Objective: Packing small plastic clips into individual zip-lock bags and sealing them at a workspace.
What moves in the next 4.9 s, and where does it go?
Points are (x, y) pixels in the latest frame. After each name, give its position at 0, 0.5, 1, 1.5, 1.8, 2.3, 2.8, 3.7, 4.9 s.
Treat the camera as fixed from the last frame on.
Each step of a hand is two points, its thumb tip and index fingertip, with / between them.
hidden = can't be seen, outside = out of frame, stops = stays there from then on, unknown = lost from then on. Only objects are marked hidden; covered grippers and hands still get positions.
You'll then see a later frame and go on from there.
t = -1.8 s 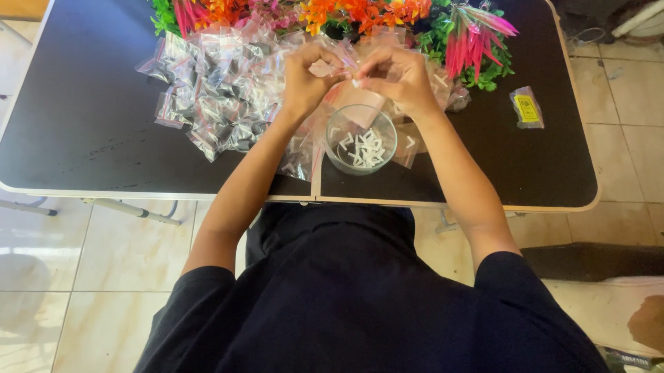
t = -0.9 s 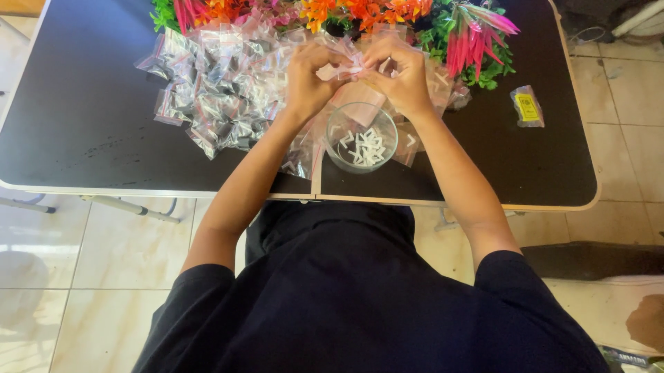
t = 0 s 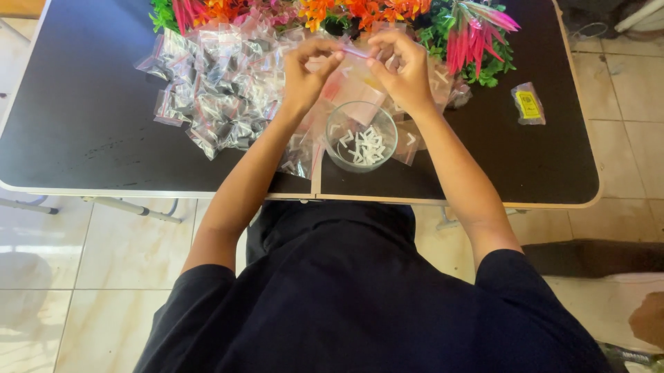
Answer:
small clear zip-lock bag: (354, 56) (355, 60) (363, 66) (360, 66) (357, 64) (353, 57) (379, 49) (364, 57) hidden
white L-shaped plastic clip: hidden hidden hidden hidden hidden hidden (387, 54) (358, 57) hidden
left hand: (343, 52)/(343, 49) (344, 54)/(344, 61) (360, 71)/(355, 72) (354, 69)/(350, 72) (352, 66)/(348, 70) (342, 58)/(338, 64) (303, 50)/(310, 43) (293, 48)/(298, 41) (338, 78)/(329, 62)
right hand: (370, 59)/(369, 44) (366, 68)/(361, 49) (362, 71)/(364, 57) (359, 72)/(368, 61) (359, 71)/(373, 60) (365, 67)/(382, 57) (379, 53)/(401, 48) (366, 72)/(368, 70) (362, 89)/(357, 85)

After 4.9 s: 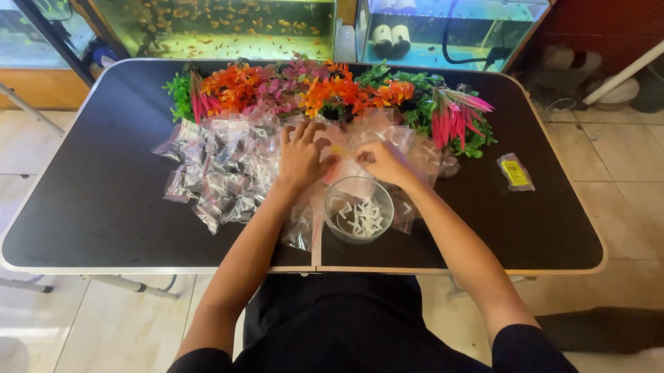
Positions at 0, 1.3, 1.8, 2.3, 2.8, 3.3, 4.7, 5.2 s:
small clear zip-lock bag: hidden (348, 137) (347, 139) (347, 140) (347, 141) (342, 143) (328, 137) (327, 138)
left hand: (336, 158)/(328, 146) (340, 136)/(342, 133) (346, 145)/(345, 140) (345, 145)/(340, 142) (346, 144)/(343, 143) (342, 141)/(335, 137) (341, 144)/(320, 141) (340, 144)/(320, 141)
right hand: (358, 167)/(353, 163) (356, 140)/(356, 136) (353, 144)/(353, 142) (350, 147)/(351, 145) (349, 147)/(350, 144) (354, 149)/(359, 146) (355, 224)/(349, 218) (353, 226)/(345, 218)

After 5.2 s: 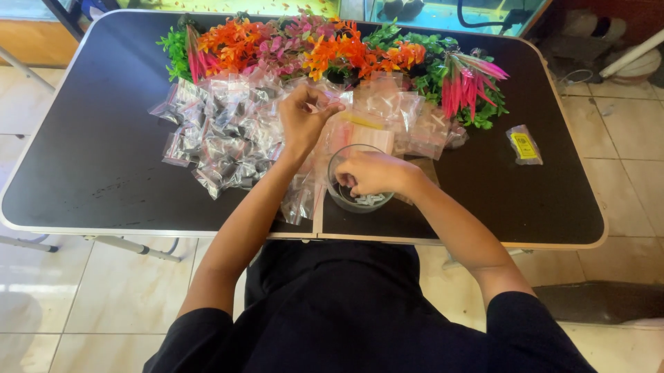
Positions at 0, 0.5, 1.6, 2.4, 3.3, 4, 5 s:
small clear zip-lock bag: (332, 100) (333, 100) (332, 107) (342, 111) (351, 104) (355, 103) (352, 118)
white L-shaped plastic clip: hidden (346, 182) (345, 157) (350, 116) hidden hidden hidden
left hand: (345, 107)/(324, 104) (345, 107)/(324, 103) (350, 114)/(335, 106) (350, 115)/(346, 113) (353, 107)/(351, 99) (351, 105)/(348, 92) (359, 119)/(357, 115)
right hand: (355, 194)/(348, 186) (351, 185)/(345, 180) (346, 155)/(352, 147) (357, 112)/(371, 110) (361, 112)/(358, 102) (361, 105)/(364, 106) (358, 120)/(360, 118)

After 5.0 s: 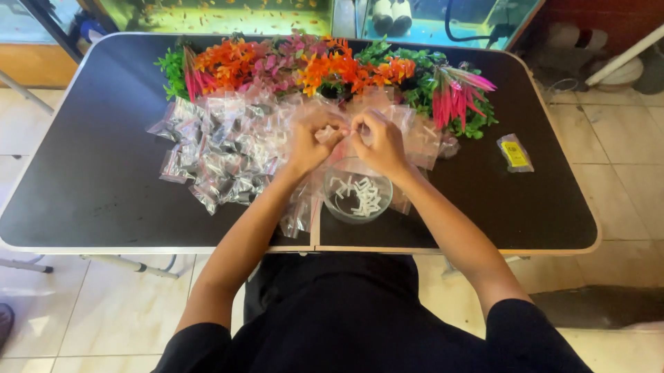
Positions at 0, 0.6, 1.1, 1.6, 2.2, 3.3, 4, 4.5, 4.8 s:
small clear zip-lock bag: (344, 131) (351, 121) (359, 125) (360, 128) (359, 124) (358, 130) hidden hidden hidden
small clear zip-lock bag: hidden hidden hidden hidden hidden (333, 123) (352, 113) (340, 119) (331, 116)
white L-shaped plastic clip: hidden hidden hidden (366, 133) (350, 128) hidden hidden hidden hidden
left hand: (352, 131)/(349, 127) (344, 124)/(342, 123) (292, 96)/(299, 93) (312, 115)/(315, 113) (338, 149)/(340, 101) (339, 145)/(346, 111) (351, 126)/(342, 100) (345, 115)/(341, 105) (339, 114)/(334, 108)
right hand: (351, 132)/(353, 131) (348, 130)/(352, 128) (359, 128)/(361, 128) (361, 143)/(361, 135) (356, 132)/(355, 126) (363, 142)/(359, 138) (366, 113)/(374, 110) (343, 130)/(349, 125) (342, 137)/(348, 115)

